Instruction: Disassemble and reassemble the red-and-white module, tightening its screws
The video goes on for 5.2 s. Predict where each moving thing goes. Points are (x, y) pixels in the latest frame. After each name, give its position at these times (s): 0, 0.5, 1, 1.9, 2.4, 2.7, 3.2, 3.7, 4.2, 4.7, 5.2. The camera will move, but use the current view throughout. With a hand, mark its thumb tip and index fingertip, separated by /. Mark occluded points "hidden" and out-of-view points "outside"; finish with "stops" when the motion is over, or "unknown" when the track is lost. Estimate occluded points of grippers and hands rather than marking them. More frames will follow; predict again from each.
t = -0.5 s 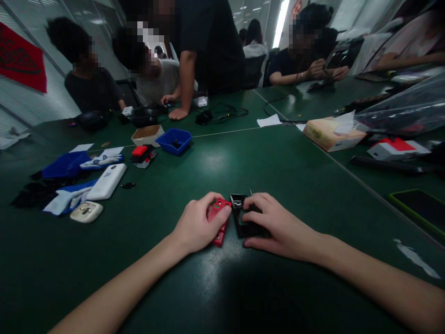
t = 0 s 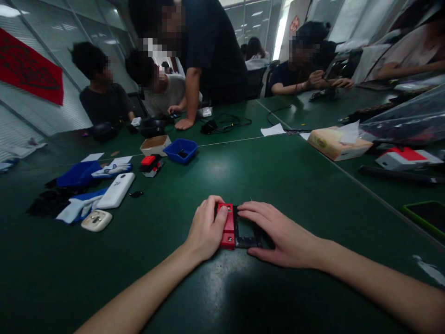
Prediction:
red plastic module: (227, 226) (229, 228) (236, 232) stops
black rectangular frame: (249, 230) (251, 234) (258, 238) (259, 241) stops
small black clip: (136, 194) (136, 194) (136, 194) (185, 209) (219, 219) (218, 225) (209, 221) (207, 220) (206, 223) (207, 232) (211, 235)
left hand: (224, 203)/(225, 208) (228, 210)/(233, 209) (243, 236)/(235, 205) (208, 211)/(212, 204) (219, 224)/(220, 205) (219, 232)/(223, 223) (217, 228)/(220, 214) (209, 240)/(218, 212) (197, 240)/(215, 219) (197, 247)/(216, 224) (212, 251)/(217, 229)
right hand: (251, 251)/(236, 215) (254, 261)/(237, 219) (250, 265)/(238, 212) (256, 260)/(239, 219) (258, 256)/(240, 217) stops

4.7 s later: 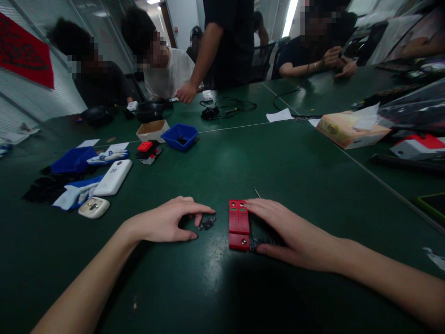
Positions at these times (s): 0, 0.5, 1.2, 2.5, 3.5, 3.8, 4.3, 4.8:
red plastic module: (239, 225) (239, 225) (239, 225) (235, 223) (234, 221) (237, 224) (229, 219) (227, 219)
small black clip: (207, 223) (212, 225) (217, 220) hidden hidden hidden hidden hidden
left hand: (196, 236)/(217, 214) (212, 241)/(218, 219) (219, 234)/(223, 212) (234, 243)/(240, 208) (234, 240)/(239, 211) (232, 241)/(240, 222) (226, 236)/(232, 218) (232, 247)/(230, 203)
right hand: (260, 248)/(242, 209) (262, 247)/(243, 210) (263, 252)/(250, 206) (261, 256)/(241, 214) (259, 253)/(244, 211) (259, 258)/(243, 212) (259, 255)/(243, 212) (260, 252)/(246, 211)

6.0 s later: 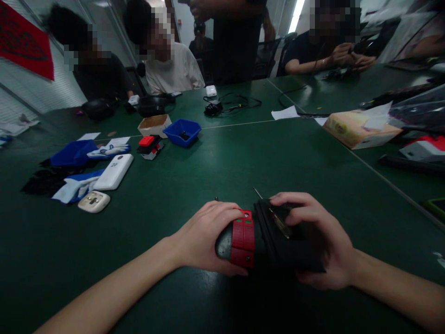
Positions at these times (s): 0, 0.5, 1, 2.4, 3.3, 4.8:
red plastic module: (242, 241) (245, 231) (237, 240) (241, 232) (242, 226) (240, 214)
black rectangular frame: (282, 241) (281, 240) (257, 244) (251, 245) (240, 232) (239, 220)
left hand: (244, 283)/(248, 218) (250, 267)/(250, 206) (248, 281)/(246, 195) (254, 286)/(254, 208) (255, 262)/(247, 206) (237, 229)/(234, 201)
right hand: (291, 275)/(285, 227) (277, 271)/(279, 239) (259, 285)/(244, 226) (260, 235)/(244, 208) (261, 234)/(246, 209) (264, 232)/(256, 213)

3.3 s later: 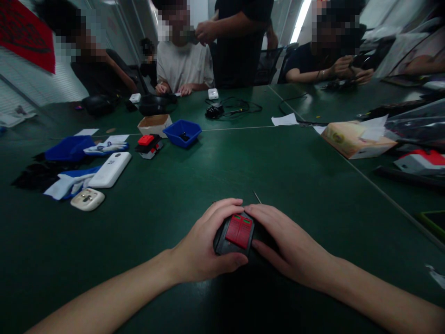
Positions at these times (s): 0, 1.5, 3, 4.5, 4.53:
red plastic module: (238, 231) (237, 219) (233, 230) (217, 206) (217, 205)
black rectangular frame: (236, 238) (236, 225) (243, 240) (207, 190) (207, 189)
small black clip: (213, 203) (213, 203) (213, 203) (234, 235) (234, 235)
left hand: (250, 270)/(245, 211) (233, 234)/(232, 206) (234, 249)/(254, 234) (220, 203)/(215, 189) (220, 203)/(215, 188)
right hand: (258, 240)/(244, 214) (261, 239)/(254, 219) (264, 256)/(254, 232) (250, 263)/(230, 248) (250, 263)/(230, 247)

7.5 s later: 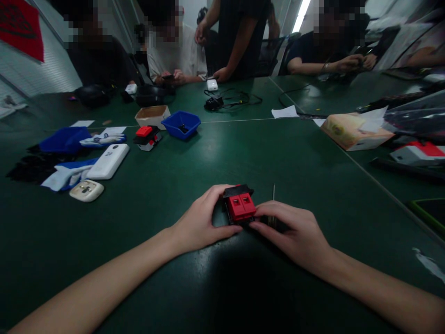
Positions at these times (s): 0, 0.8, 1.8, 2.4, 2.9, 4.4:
right hand: (254, 224)/(252, 220) (257, 223)/(253, 221) (253, 223)/(251, 222) (256, 226)/(251, 227) (255, 225)/(253, 229) (255, 227)/(248, 226)

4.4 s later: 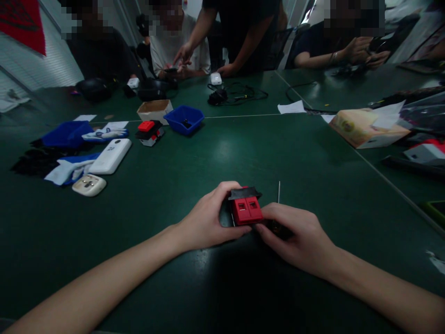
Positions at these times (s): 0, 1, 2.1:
red plastic module: (247, 210) (240, 203) (223, 193)
black rectangular frame: (243, 194) (236, 187) (211, 186)
small black clip: (253, 226) (248, 220) (229, 199)
small screwdriver: (279, 195) (279, 195) (278, 235)
left hand: (249, 233)/(245, 190) (246, 227)/(242, 186) (233, 204)/(229, 182)
right hand: (259, 226)/(252, 224) (262, 231)/(252, 217) (326, 289)/(290, 279)

